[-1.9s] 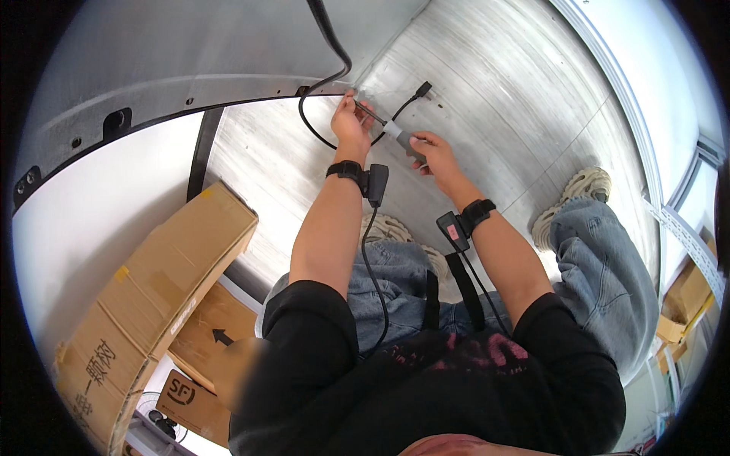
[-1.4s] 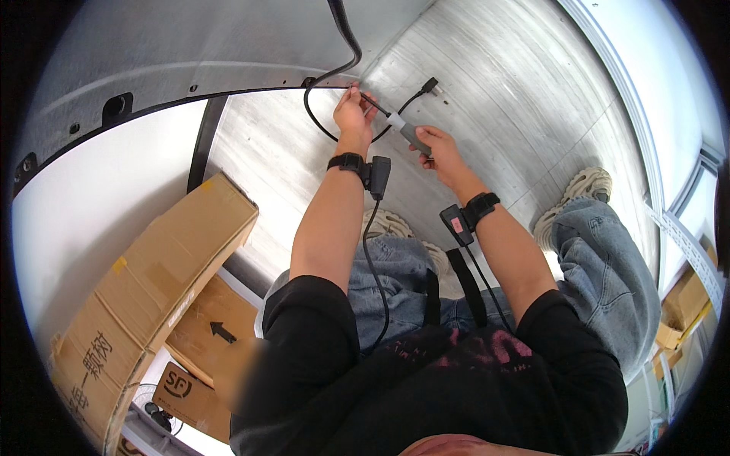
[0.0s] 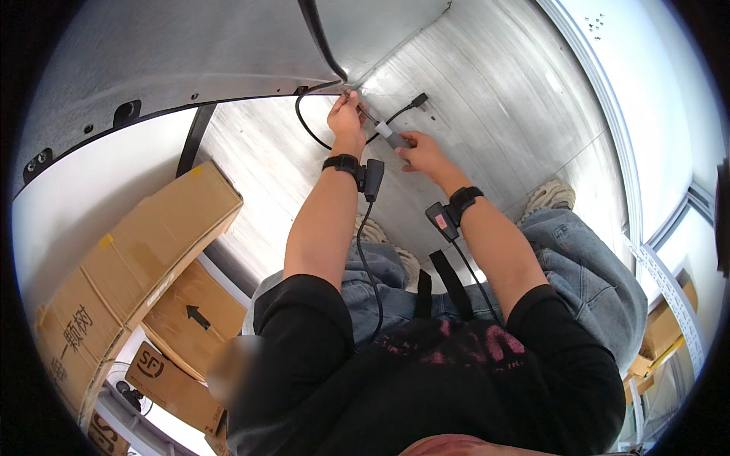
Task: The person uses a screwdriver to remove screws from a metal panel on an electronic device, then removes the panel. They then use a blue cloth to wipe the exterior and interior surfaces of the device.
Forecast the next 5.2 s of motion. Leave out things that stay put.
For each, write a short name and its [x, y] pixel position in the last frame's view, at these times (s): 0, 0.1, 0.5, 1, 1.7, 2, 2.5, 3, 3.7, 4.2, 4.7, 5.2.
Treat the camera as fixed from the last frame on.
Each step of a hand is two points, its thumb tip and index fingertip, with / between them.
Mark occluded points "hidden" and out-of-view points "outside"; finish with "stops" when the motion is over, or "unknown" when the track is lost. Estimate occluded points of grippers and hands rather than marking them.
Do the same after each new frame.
gray-handled screwdriver: [384, 131] [384, 130] [386, 130] [387, 131] [385, 134] [387, 133] [386, 136] [388, 133] [486, 102] [514, 104] [492, 78] [431, 100]
small metal screw: hidden hidden hidden hidden hidden [349, 94] [348, 94] [352, 101] [504, 41] [596, 18] [603, 13] [603, 13]
left hand: [353, 93]/[351, 90] [355, 94]/[352, 91] [352, 93]/[352, 92] [353, 95]/[352, 93] [353, 99]/[352, 95] [354, 97]/[353, 92] [351, 98]/[353, 92] [345, 96]/[353, 94] [482, 28]/[486, 29] [564, 15]/[563, 12] [534, 14]/[532, 8] [402, 82]/[401, 80]
right hand: [395, 147]/[400, 136] [394, 153]/[400, 137] [397, 155]/[400, 130] [395, 160]/[400, 137] [393, 158]/[398, 141] [395, 161]/[396, 140] [393, 161]/[393, 144] [392, 157]/[402, 137] [482, 125]/[487, 114] [509, 107]/[512, 101] [485, 93]/[489, 88] [435, 124]/[438, 112]

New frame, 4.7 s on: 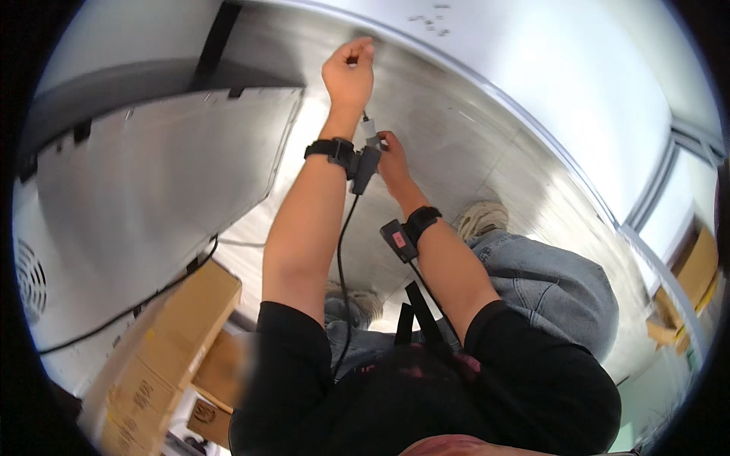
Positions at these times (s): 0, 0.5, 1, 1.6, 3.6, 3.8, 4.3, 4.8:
gray-handled screwdriver: [370, 129] [326, 173] [322, 184] [318, 185] [317, 190] stops
left hand: [370, 48]/[368, 40] [299, 167]/[300, 162] [291, 170]/[300, 167] [289, 165]/[291, 159] [291, 165]/[288, 165] [291, 165]/[289, 165] [289, 166]/[288, 164] [283, 166]/[287, 164]
right hand: [365, 150]/[371, 139] [335, 194]/[338, 179] [331, 198]/[337, 186] [325, 195]/[329, 188] [326, 211]/[332, 194] [330, 213]/[333, 194] stops

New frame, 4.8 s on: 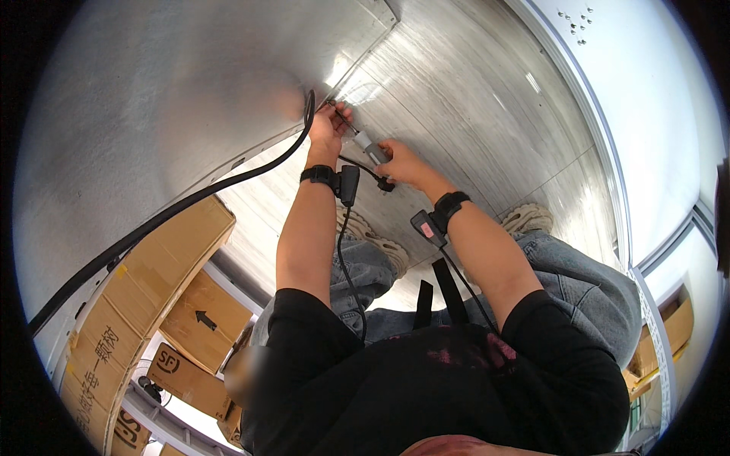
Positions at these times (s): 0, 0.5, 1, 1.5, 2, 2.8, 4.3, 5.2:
gray-handled screwdriver: [363, 139] [366, 138] [395, 128] [493, 77] [493, 121] [404, 107] [398, 103] [394, 101]
small metal screw: [331, 104] [333, 106] [359, 88] [505, 10] [551, 10] [545, 16] stops
left hand: [330, 104]/[335, 102] [329, 103]/[337, 105] [353, 80]/[359, 83] [487, 1]/[490, 2] [529, 1]/outside [373, 75]/[379, 72] [374, 73]/[365, 71] [365, 68]/[364, 68]
right hand: [372, 170]/[377, 148] [379, 169]/[382, 145] [406, 154]/[408, 134] [484, 114]/[493, 96] [486, 152]/[495, 138] [418, 131]/[423, 117] [413, 120]/[417, 115] [413, 120]/[414, 114]

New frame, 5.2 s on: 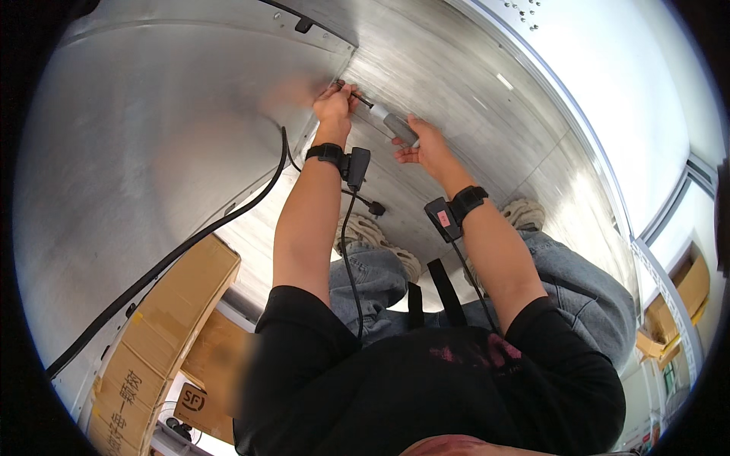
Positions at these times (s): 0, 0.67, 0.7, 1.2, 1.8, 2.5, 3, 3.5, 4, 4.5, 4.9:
gray-handled screwdriver: [380, 112] [383, 111] [382, 111] [380, 113] [378, 117] [376, 121] [398, 122] [475, 101] [486, 114] [439, 93] [413, 91]
small metal screw: [339, 82] [339, 82] [339, 82] [339, 83] [337, 85] [339, 88] [356, 85] [457, 10] [498, 10] hidden hidden
left hand: [349, 83]/[347, 82] [350, 82]/[346, 82] [351, 84]/[347, 83] [348, 86]/[346, 84] [345, 86]/[344, 83] [336, 82]/[342, 84] [353, 83]/[359, 82] [444, 11]/[444, 11] [487, 12]/[488, 7] [400, 59]/[410, 60] [366, 58]/[374, 54]
right hand: [400, 128]/[401, 122] [402, 124]/[406, 114] [402, 123]/[406, 113] [397, 124]/[404, 115] [399, 127]/[400, 122] [388, 141]/[391, 126] [413, 140]/[410, 126] [486, 126]/[478, 110] [496, 138]/[490, 124] [455, 111]/[449, 106] [440, 102]/[436, 103]

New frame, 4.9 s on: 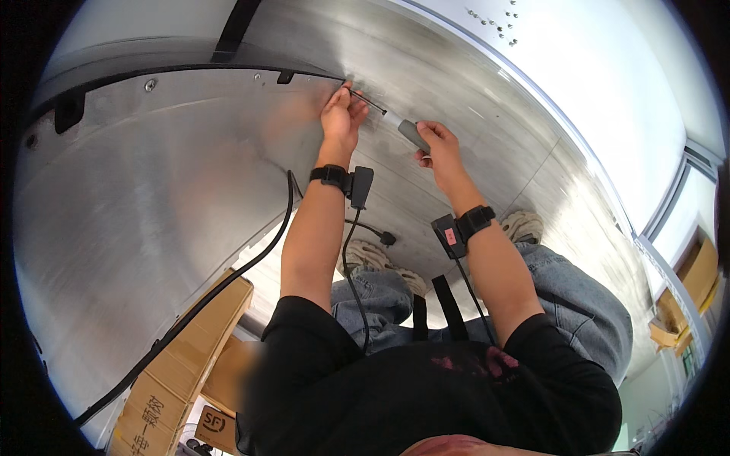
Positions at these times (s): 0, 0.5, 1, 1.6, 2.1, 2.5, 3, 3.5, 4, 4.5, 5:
gray-handled screwdriver: [392, 119] [389, 114] [386, 113] [386, 110] [386, 112] [382, 115] [384, 112] [382, 117] [382, 115] [381, 119] [377, 121]
left hand: [343, 89]/[351, 84] [341, 85]/[346, 79] [342, 85]/[344, 80] [341, 83]/[343, 79] [343, 84]/[341, 80] stops
right hand: [419, 126]/[416, 126] [423, 121]/[416, 123] [417, 121]/[411, 125] [419, 116]/[417, 115] [412, 120]/[413, 118] [405, 131]/[409, 121] [403, 140]/[414, 117] [398, 139]/[405, 120] [399, 140]/[400, 120] [395, 142]/[397, 120] [388, 141]/[395, 123]

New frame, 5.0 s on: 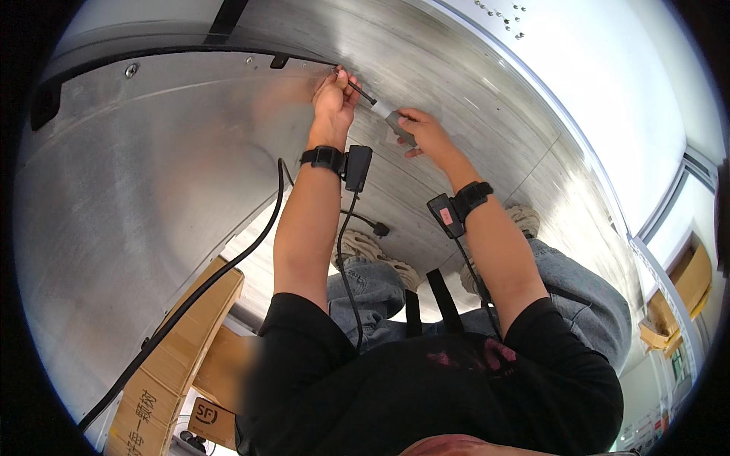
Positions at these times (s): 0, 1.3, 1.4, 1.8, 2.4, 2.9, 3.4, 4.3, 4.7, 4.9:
gray-handled screwdriver: [381, 109] [381, 114] [380, 116] [404, 120] [454, 133] [455, 118] [398, 98] [401, 87] [401, 84] [401, 80]
small metal screw: [335, 70] [337, 69] [335, 69] [359, 70] [476, 2] stops
left hand: [345, 70]/[342, 67] [333, 72]/[342, 67] [332, 71]/[341, 68] [346, 73]/[356, 70] [445, 16]/[449, 12] [436, 24]/[437, 16] [350, 57]/[364, 51] [343, 53]/[353, 43] stops
right hand: [391, 129]/[398, 113] [394, 122]/[394, 123] [395, 123]/[394, 123] [420, 126]/[416, 126] [464, 145]/[457, 144] [466, 130]/[460, 129] [419, 111]/[414, 108] [435, 96]/[424, 99] [438, 90]/[428, 101] [428, 90]/[430, 90]

